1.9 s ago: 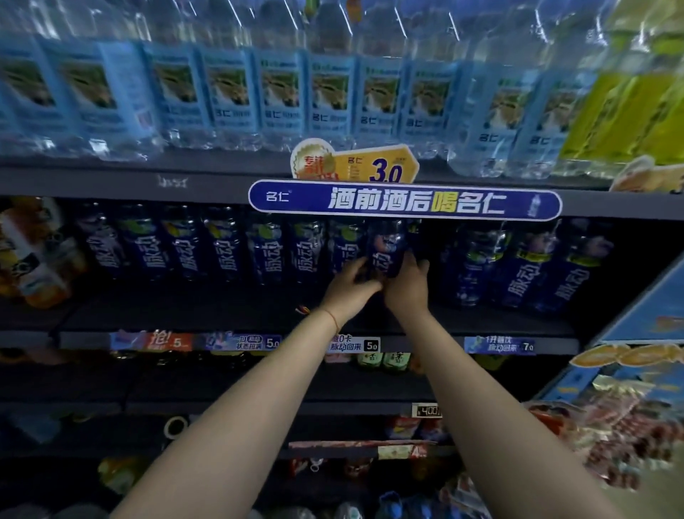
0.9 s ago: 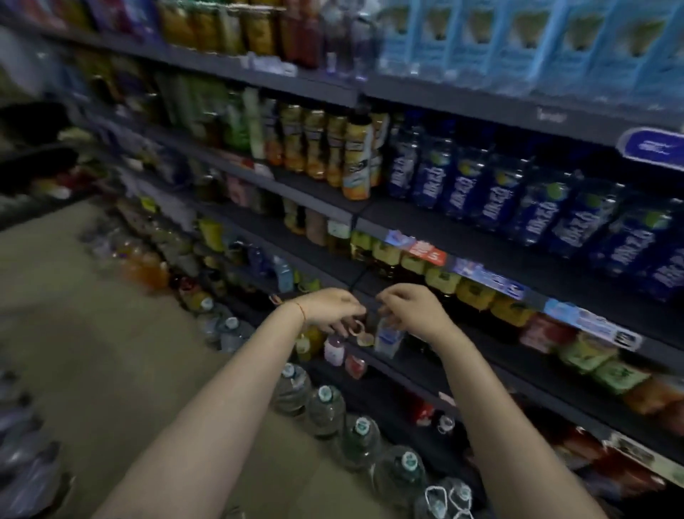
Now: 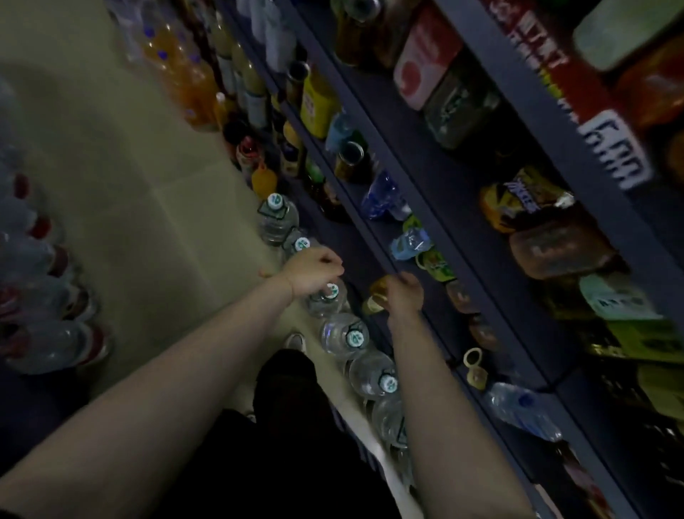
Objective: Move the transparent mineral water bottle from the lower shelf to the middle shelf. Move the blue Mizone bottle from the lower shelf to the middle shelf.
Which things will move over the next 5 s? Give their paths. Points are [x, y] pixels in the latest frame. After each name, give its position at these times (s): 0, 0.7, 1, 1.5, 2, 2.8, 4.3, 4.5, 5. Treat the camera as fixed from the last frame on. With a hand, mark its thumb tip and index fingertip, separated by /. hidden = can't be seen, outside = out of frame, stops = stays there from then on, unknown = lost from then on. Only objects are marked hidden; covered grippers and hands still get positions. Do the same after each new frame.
clear water bottle with light blue label: [410, 243] [383, 246] [321, 227] [437, 262] hidden hidden hidden hidden hidden
left hand: [340, 270]/[341, 269] [338, 256]/[338, 257] [327, 193]/[328, 210] [459, 215]/[456, 229] unknown
right hand: [386, 280]/[391, 275] [374, 243]/[399, 244] [326, 215]/[337, 217] [479, 244]/[463, 243] unknown

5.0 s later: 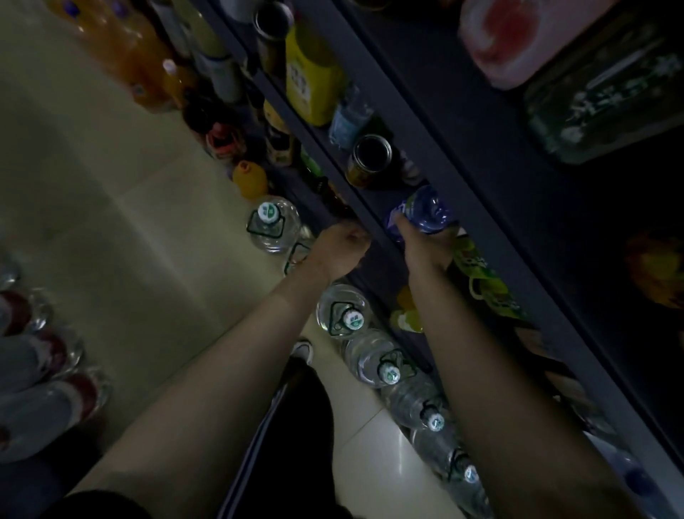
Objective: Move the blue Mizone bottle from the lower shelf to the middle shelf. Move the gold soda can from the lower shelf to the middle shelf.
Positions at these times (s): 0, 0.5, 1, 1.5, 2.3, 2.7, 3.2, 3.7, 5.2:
blue Mizone bottle: [422, 212] [407, 383] hidden hidden hidden hidden hidden hidden hidden
left hand: [364, 242]/[368, 249] [406, 338]/[429, 357] unknown
right hand: [399, 214]/[440, 217] [389, 418]/[400, 368] unknown

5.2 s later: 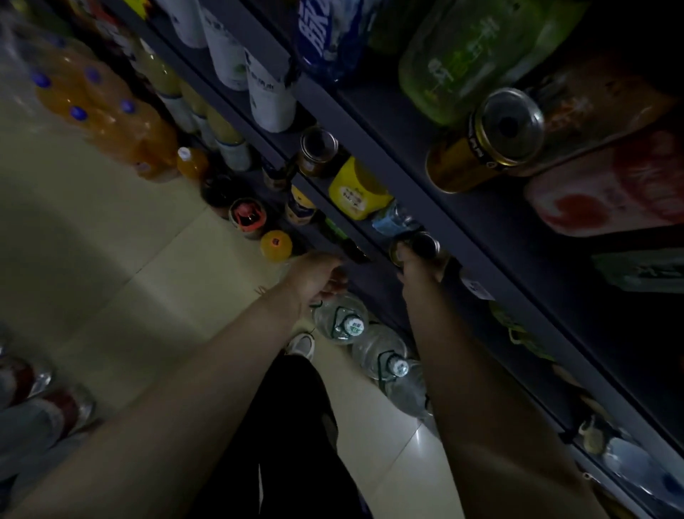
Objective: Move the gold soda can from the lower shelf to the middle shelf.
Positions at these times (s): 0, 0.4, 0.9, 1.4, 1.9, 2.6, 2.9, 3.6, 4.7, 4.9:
gold soda can: [419, 251] [374, 273] [294, 394] hidden hidden hidden hidden hidden hidden hidden
left hand: [340, 260]/[343, 268] [334, 281]/[334, 281] [296, 404]/[310, 399] unknown
right hand: [397, 243]/[410, 249] [365, 266]/[385, 267] [455, 402]/[367, 372] unknown

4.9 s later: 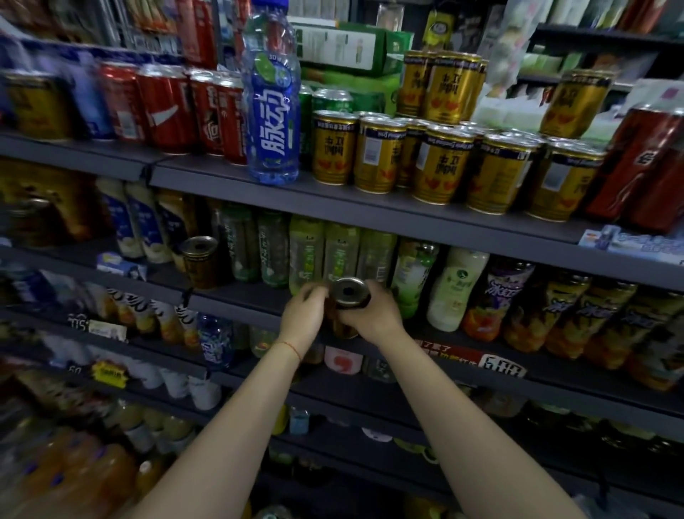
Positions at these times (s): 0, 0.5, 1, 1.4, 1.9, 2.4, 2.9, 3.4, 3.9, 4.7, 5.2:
gold soda can: [347, 305] [366, 161] [408, 52] [382, 80] stops
gold soda can: [200, 261] [200, 261] [200, 261] [200, 261] [200, 261] [200, 261] [202, 256] [205, 264] [278, 195] [460, 62] [426, 81]
left hand: [323, 287]/[331, 286] [314, 137]/[328, 159] [383, 152]/[375, 119] [376, 156]/[370, 119] [375, 167]/[372, 108] [218, 262]/[212, 263] [219, 264]/[190, 248] [218, 255]/[194, 246] [229, 143]/[255, 153] [389, 149]/[379, 138] [392, 148]/[380, 129]
right hand: [332, 312]/[349, 293] [339, 158]/[364, 126] [384, 40]/[419, 23] [361, 61]/[391, 57] [371, 58]/[413, 36] [239, 255]/[235, 262] [230, 290]/[228, 260] [204, 273]/[217, 240] [254, 198]/[266, 173] [437, 57]/[476, 38] [404, 78]/[446, 59]

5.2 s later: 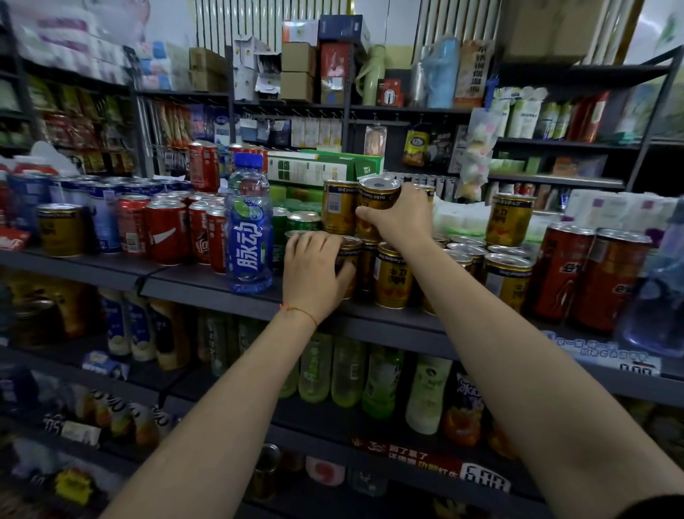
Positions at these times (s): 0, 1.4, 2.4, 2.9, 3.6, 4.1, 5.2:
gold soda can: [265, 471] [265, 471] [254, 479] [271, 488] [487, 238] [461, 198] [476, 217]
left hand: [348, 261]/[340, 244] outside [243, 496]/[240, 478] [287, 517]/[267, 476] [426, 288]/[410, 241] [459, 248]/[429, 256] [391, 269]/[379, 249]
right hand: [356, 206]/[392, 190] outside [239, 473]/[261, 465] [256, 502]/[268, 484] [453, 255]/[483, 212] [444, 199]/[479, 180] [426, 233]/[421, 242]

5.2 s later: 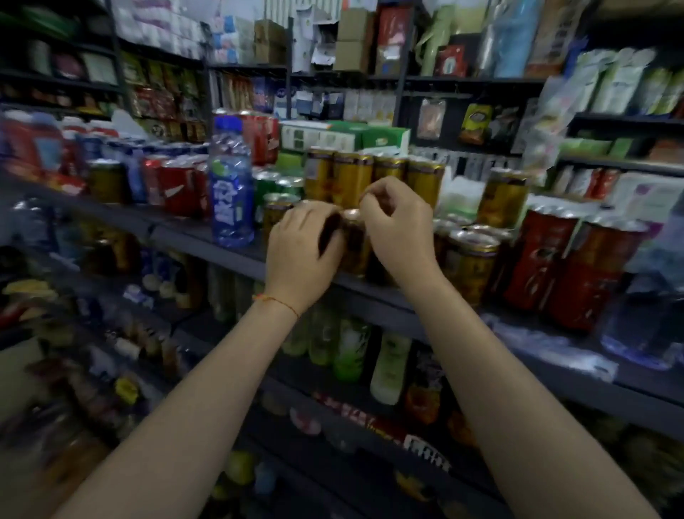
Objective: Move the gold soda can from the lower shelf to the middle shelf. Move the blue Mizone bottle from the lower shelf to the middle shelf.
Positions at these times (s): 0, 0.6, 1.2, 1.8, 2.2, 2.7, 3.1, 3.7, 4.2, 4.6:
blue Mizone bottle: [198, 366] [198, 366] [192, 370] [201, 438] [320, 473] outside outside outside outside outside
left hand: [336, 229]/[334, 211] [136, 385]/[144, 398] [144, 375]/[150, 379] [216, 422]/[220, 423] [330, 459]/[328, 443] [399, 486]/[445, 492] outside outside outside outside
right hand: [369, 195]/[364, 204] [174, 392]/[176, 396] [177, 356]/[207, 355] [218, 394]/[219, 416] [312, 490]/[318, 459] outside outside outside outside outside

